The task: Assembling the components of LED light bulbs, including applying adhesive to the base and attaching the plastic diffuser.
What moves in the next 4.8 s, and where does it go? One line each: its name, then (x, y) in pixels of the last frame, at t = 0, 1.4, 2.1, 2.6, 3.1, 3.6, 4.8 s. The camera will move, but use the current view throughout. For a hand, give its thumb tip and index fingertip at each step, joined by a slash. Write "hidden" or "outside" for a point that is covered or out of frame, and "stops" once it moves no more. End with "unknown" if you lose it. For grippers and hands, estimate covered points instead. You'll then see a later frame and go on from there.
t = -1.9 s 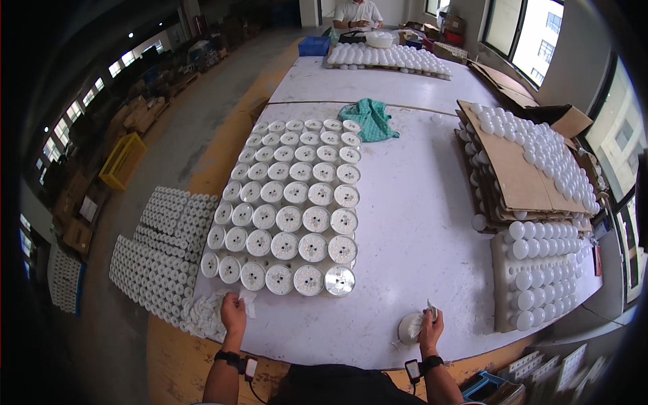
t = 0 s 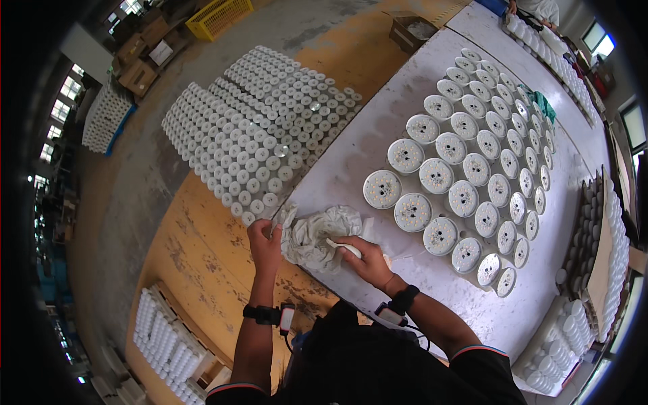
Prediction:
crumpled white rag: (317, 238) (338, 235) (330, 237) (320, 237) (328, 237) (337, 242) (344, 239)
left hand: (281, 225)/(273, 222) (322, 252)/(320, 247) (304, 255)/(303, 246) (295, 218)/(278, 208) (299, 229)/(295, 231) (315, 246)/(317, 245) (327, 251)/(326, 240)
right hand: (342, 252)/(340, 240) (340, 261)/(335, 251) (346, 256)/(342, 247) (347, 254)/(345, 243) (349, 256)/(345, 245) (345, 256)/(339, 244) (348, 264)/(342, 248)

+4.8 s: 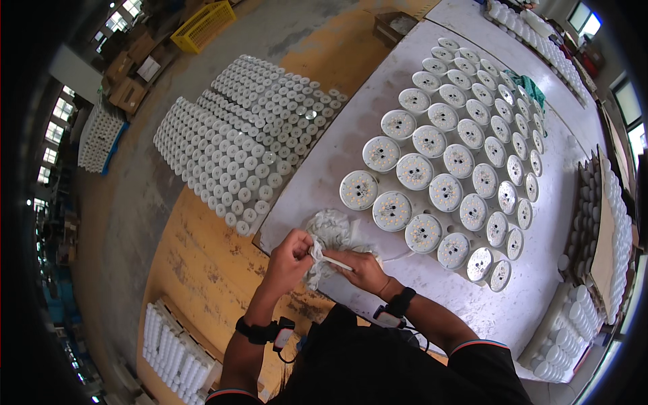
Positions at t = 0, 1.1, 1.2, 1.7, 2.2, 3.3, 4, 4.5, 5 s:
white adhesive piping bag: (349, 263) (487, 363) (491, 361) (525, 352) (546, 349) (552, 371) (549, 382) stops
crumpled white rag: (330, 243) (311, 243) stops
white LED bulb base: (499, 275) (499, 275) (499, 275) (499, 275) (499, 275) (523, 357) (515, 377) stops
left hand: (313, 256)/(310, 245) (444, 359)/(469, 323) (463, 379)/(487, 338) (518, 358)/(516, 344) (478, 322)/(480, 301) (521, 362)/(522, 341) (521, 355)/(517, 367) (523, 356)/(517, 373) (521, 357)/(515, 372)
right hand: (335, 268)/(327, 252) (526, 337)/(506, 337) (537, 334)/(522, 339) (558, 344)/(538, 318) (548, 351)/(550, 334) (545, 369)/(561, 359) (538, 383)/(558, 373) unknown

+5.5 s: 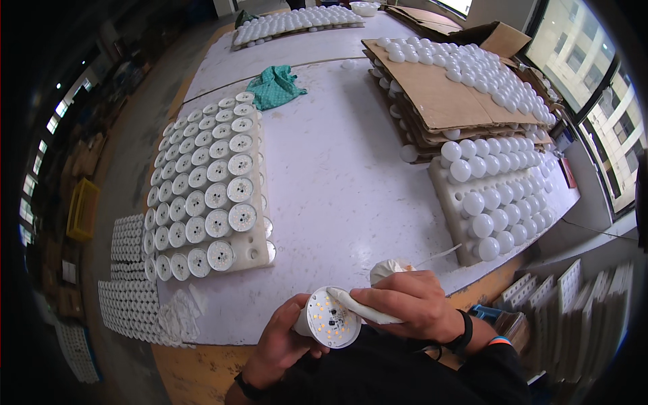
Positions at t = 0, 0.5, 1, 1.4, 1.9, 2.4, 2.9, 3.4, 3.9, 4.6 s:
white adhesive piping bag: (382, 300) (379, 296) (378, 293) (373, 300) (396, 294) (471, 277) (467, 247) (465, 279) (461, 265) (439, 263)
white LED bulb base: (330, 317) (331, 308) (325, 302) (319, 307) (311, 275) (360, 245) (360, 238) stops
left hand: (287, 302)/(320, 303) (292, 319)/(301, 289) (292, 328)/(291, 308) (300, 332)/(289, 341) (290, 296)/(279, 284) (348, 250)/(343, 245) unknown
right hand: (366, 309)/(360, 292) (362, 307)/(359, 289) (358, 305)/(359, 290) (356, 314)/(369, 300) (373, 307)/(381, 291) (467, 269)/(466, 258) (466, 255)/(462, 252) (475, 261)/(469, 259) (468, 255)/(463, 251) (447, 254)/(447, 242)

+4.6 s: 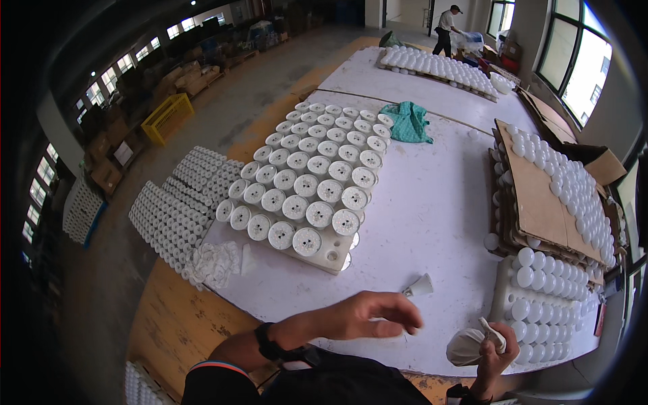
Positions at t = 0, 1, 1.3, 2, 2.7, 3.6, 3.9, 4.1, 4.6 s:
white adhesive piping bag: (478, 342) (442, 306) (440, 330) (443, 345) (439, 344) (435, 342) (435, 344) (431, 345) (427, 355)
white LED bulb base: (306, 241) (335, 287) (374, 319) (394, 344) (391, 345) (398, 335) (393, 334) (387, 334) (378, 342)
left hand: (401, 330)/(417, 322) (328, 278)/(353, 294) (340, 306)/(366, 316) (367, 316)/(387, 339) (361, 314)/(383, 336) (355, 338)/(371, 320) (350, 342)/(358, 339) (352, 347)/(348, 347) (356, 354)/(334, 361)
right hand: (489, 337)/(492, 328) (455, 288)/(456, 277) (424, 336)/(435, 313) (421, 352)/(433, 327) (420, 350)/(429, 329) (416, 346)/(426, 333) (414, 348)/(428, 340) (411, 349)/(425, 340) (408, 355)/(422, 348)

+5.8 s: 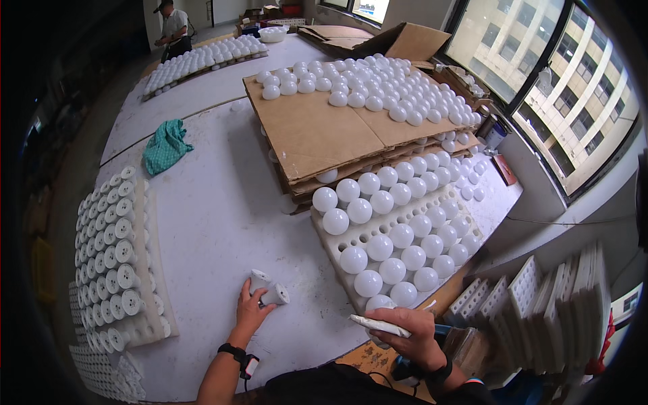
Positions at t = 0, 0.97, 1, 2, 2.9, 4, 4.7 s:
white adhesive piping bag: (383, 320) (207, 324) (198, 326) (174, 361) (205, 372) (205, 377) (207, 378)
white LED bulb base: (275, 296) hidden hidden hidden (250, 297) stops
white LED bulb base: (116, 339) (120, 335) (121, 336) (126, 403) (160, 386) (157, 391) (150, 387)
left hand: (273, 308)/(264, 292) (148, 334)/(136, 335) (147, 332)/(134, 333) (143, 393)/(150, 375) (164, 364)/(192, 376) (158, 387)/(169, 368) (162, 392)/(160, 379)
right hand: (369, 334)/(367, 315) (201, 312)/(193, 302) (191, 313)/(183, 304) (163, 354)/(162, 339) (209, 378)/(175, 364) (208, 384)/(185, 372) (206, 385)/(192, 376)

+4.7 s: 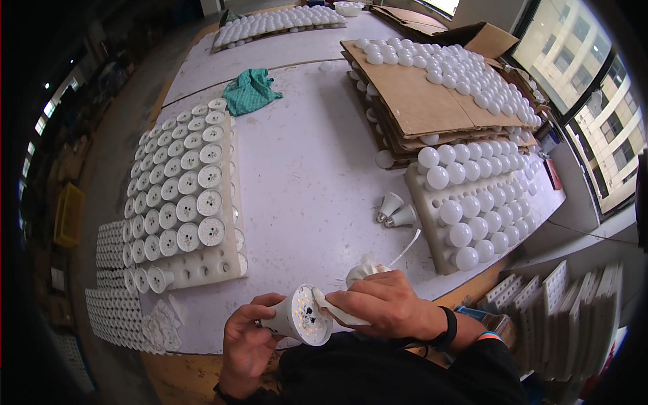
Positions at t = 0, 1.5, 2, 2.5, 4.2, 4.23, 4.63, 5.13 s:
white adhesive piping bag: (353, 301) (453, 274) (379, 253) (259, 274) (376, 302) (376, 302) (373, 303) (368, 306)
white LED bulb base: (302, 315) (366, 264) hidden hidden (343, 277) stops
white LED bulb base: (159, 279) (159, 279) (159, 279) (163, 279) (329, 322) stops
left hand: (265, 332)/(270, 313) (358, 257)/(361, 257) (237, 273)/(241, 269) (188, 267)/(174, 265) (287, 300)/(318, 321) (287, 300)/(318, 321) (282, 302)/(316, 316) (273, 321)/(289, 296)
right hand: (342, 312)/(338, 298) (462, 265)/(454, 256) (379, 246)/(372, 234) (259, 265)/(246, 254) (357, 318)/(352, 291) (357, 318)/(352, 291) (362, 317)/(347, 291) (360, 317)/(351, 300)

